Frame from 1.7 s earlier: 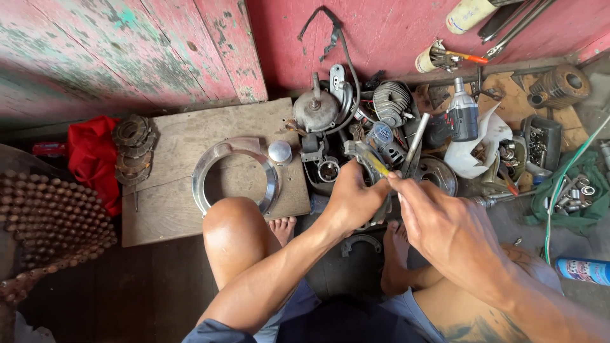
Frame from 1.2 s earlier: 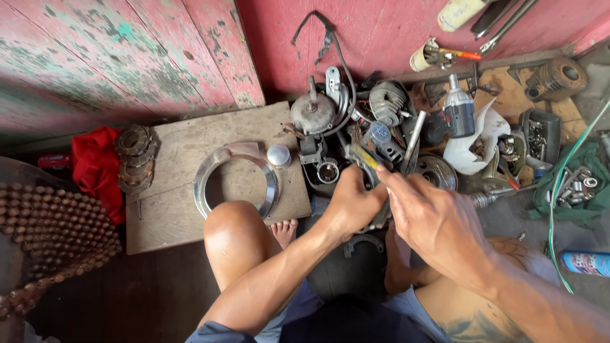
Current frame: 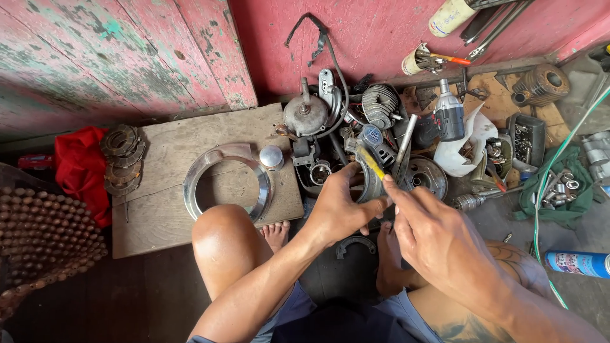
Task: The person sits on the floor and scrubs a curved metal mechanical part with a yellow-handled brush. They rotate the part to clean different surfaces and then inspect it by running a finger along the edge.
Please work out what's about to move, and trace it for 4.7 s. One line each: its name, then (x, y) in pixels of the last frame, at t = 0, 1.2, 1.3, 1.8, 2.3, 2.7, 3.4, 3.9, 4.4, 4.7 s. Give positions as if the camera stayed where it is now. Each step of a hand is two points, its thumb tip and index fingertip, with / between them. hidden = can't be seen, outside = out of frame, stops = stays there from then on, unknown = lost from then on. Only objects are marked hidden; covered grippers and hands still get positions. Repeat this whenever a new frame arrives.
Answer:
yellow-handled wire brush: (380, 173) (379, 180) (382, 179) (373, 175) (368, 167) (376, 164) (378, 164) (375, 163) (383, 167) (381, 166)
left hand: (388, 199)/(383, 184) (384, 190)/(377, 176) (388, 193)/(380, 181) (374, 183)/(373, 177) (376, 178)/(372, 171) (387, 184)/(382, 177) (389, 185)/(382, 167) (386, 190)/(381, 182) (381, 191)/(380, 163) (378, 192)/(377, 173)
right hand: (403, 215)/(385, 179) (398, 230)/(384, 187) (401, 225)/(386, 183) (387, 222)/(375, 180) (378, 210)/(373, 169) (393, 212)/(383, 171) (392, 216)/(383, 171) (395, 209)/(380, 169) (406, 205)/(391, 171) (409, 206)/(389, 173)

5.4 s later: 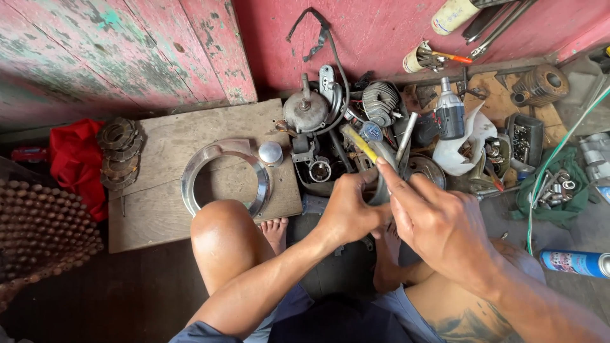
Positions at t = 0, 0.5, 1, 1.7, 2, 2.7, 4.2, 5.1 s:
yellow-handled wire brush: (374, 157) (383, 164) (385, 169) (394, 152) (397, 158) (385, 157) (398, 163) (396, 158)
curved metal brake shoe: (383, 181) (369, 170) (368, 172) (384, 175) (371, 169) (370, 171) (377, 171) (384, 178)
left hand: (397, 203)/(388, 202) (380, 188)/(381, 171) (380, 187)/(380, 173) (385, 209)/(388, 203) (378, 196)/(378, 190) (376, 194)/(380, 176) (386, 197)/(390, 184) (387, 210)/(398, 194)
right hand: (398, 194)/(382, 163) (407, 201)/(390, 169) (409, 203)/(392, 170) (403, 165)/(389, 140) (413, 180)/(400, 153) (413, 185)/(392, 159) (423, 191)/(402, 160) (420, 187)/(404, 161)

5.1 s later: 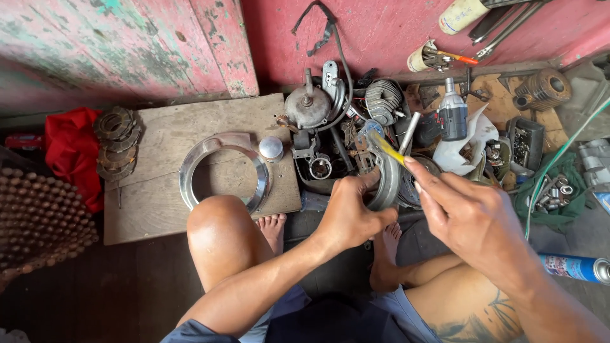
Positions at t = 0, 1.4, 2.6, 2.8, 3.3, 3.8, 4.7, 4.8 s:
yellow-handled wire brush: (400, 158) (385, 164) (390, 174) (385, 167) (437, 157) (404, 161) (422, 146) (415, 149)
curved metal brake shoe: (388, 177) (370, 170) (365, 163) (364, 159) (362, 148) (362, 155) (373, 162) (373, 164)
left hand: (389, 211)/(401, 194) (379, 188)/(363, 150) (371, 187)/(356, 140) (373, 180)/(357, 137) (353, 145)/(352, 159) (367, 160)/(355, 143) (378, 194)/(369, 140) (369, 184)/(370, 163)
right hand: (424, 188)/(409, 161) (408, 200)/(392, 171) (417, 209)/(398, 176) (404, 211)/(394, 169) (442, 176)/(440, 155) (394, 181)/(391, 166) (404, 159)/(412, 152) (398, 163)/(406, 156)

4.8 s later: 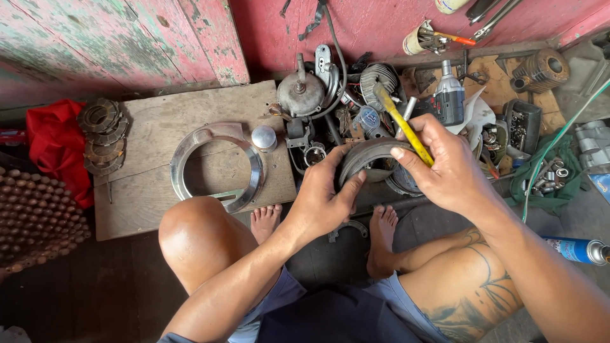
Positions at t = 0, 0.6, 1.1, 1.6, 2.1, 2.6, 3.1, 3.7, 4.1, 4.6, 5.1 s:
yellow-handled wire brush: (412, 136) (393, 178) (400, 168) (414, 155) (408, 165) (460, 130) (409, 140) (395, 174) (424, 173) (396, 172) (397, 168)
curved metal brake shoe: (369, 152) (348, 136) (351, 135) (348, 137) (347, 145) (346, 132) (366, 175) (347, 171) (343, 166) (344, 168) (351, 169)
left hand: (364, 173)/(366, 151) (354, 167)/(346, 137) (355, 167)/(345, 134) (353, 166)/(348, 140) (350, 165)/(340, 136) (337, 145)/(347, 135) (378, 176)/(380, 159) (357, 170)/(355, 155) (351, 168)/(344, 153) (351, 171)/(345, 156) (359, 174)/(354, 156)
right hand: (395, 151)/(403, 143) (403, 189)/(392, 168) (410, 183)/(403, 163) (422, 168)/(418, 150) (416, 182)/(413, 168) (435, 147)/(436, 134) (405, 154)/(392, 139) (399, 181)/(390, 159) (420, 170)/(419, 160) (404, 182)/(400, 173) (412, 177)/(400, 165)

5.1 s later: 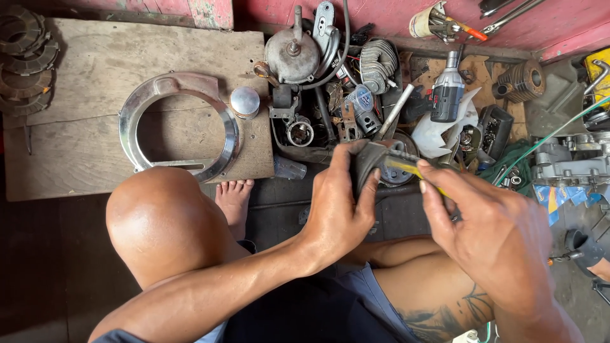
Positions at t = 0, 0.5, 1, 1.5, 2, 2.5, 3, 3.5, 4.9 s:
yellow-handled wire brush: (417, 171) (415, 172) (406, 174) (407, 176) (424, 178) (415, 180) (424, 180) (438, 177) (437, 168)
curved metal brake shoe: (365, 164) (366, 166) (364, 171) (364, 174) (372, 169) (377, 171) (373, 173) (382, 166) (373, 161)
left hand: (375, 172)/(369, 149) (376, 172)/(371, 147) (375, 179)/(372, 152) (374, 182)/(379, 154) (385, 180)/(382, 141) (383, 185)/(386, 146) (379, 186)/(383, 147) (387, 180)/(391, 142) (381, 173)/(376, 134)
right hand: (433, 184)/(421, 168) (429, 184)/(419, 171) (418, 184)/(410, 168) (417, 180)/(414, 177) (433, 180)/(435, 182) (413, 189)/(428, 193) (432, 185)/(435, 189) (444, 180)/(452, 186) (435, 173)/(447, 181)

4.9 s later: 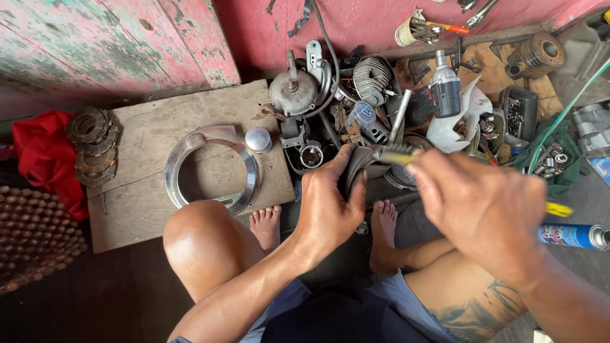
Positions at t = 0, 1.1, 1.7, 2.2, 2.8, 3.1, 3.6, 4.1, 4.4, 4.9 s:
yellow-handled wire brush: (412, 160) (394, 190) (385, 205) (403, 195) (364, 176) (373, 172) (365, 173) (375, 182) (366, 168) (369, 178)
curved metal brake shoe: (356, 166) (337, 151) (355, 175) (377, 178) (375, 182) (373, 175) (376, 180) (373, 172) (377, 173) (376, 181)
left hand: (363, 175)/(355, 142) (323, 143)/(342, 143) (310, 140)/(337, 158) (335, 140)/(366, 152) (337, 157)/(360, 154) (338, 151)/(368, 153) (339, 154)/(361, 152) (331, 149)/(359, 151) (340, 142)/(368, 146) (337, 158)/(359, 160)
right hand: (410, 165)/(426, 170) (400, 206)/(382, 179) (391, 223)/(383, 192) (415, 217)/(397, 190) (383, 202)/(373, 188) (380, 192)/(385, 175) (384, 201)/(372, 180) (390, 207)/(383, 189) (380, 195)/(375, 176) (389, 211)/(378, 187)

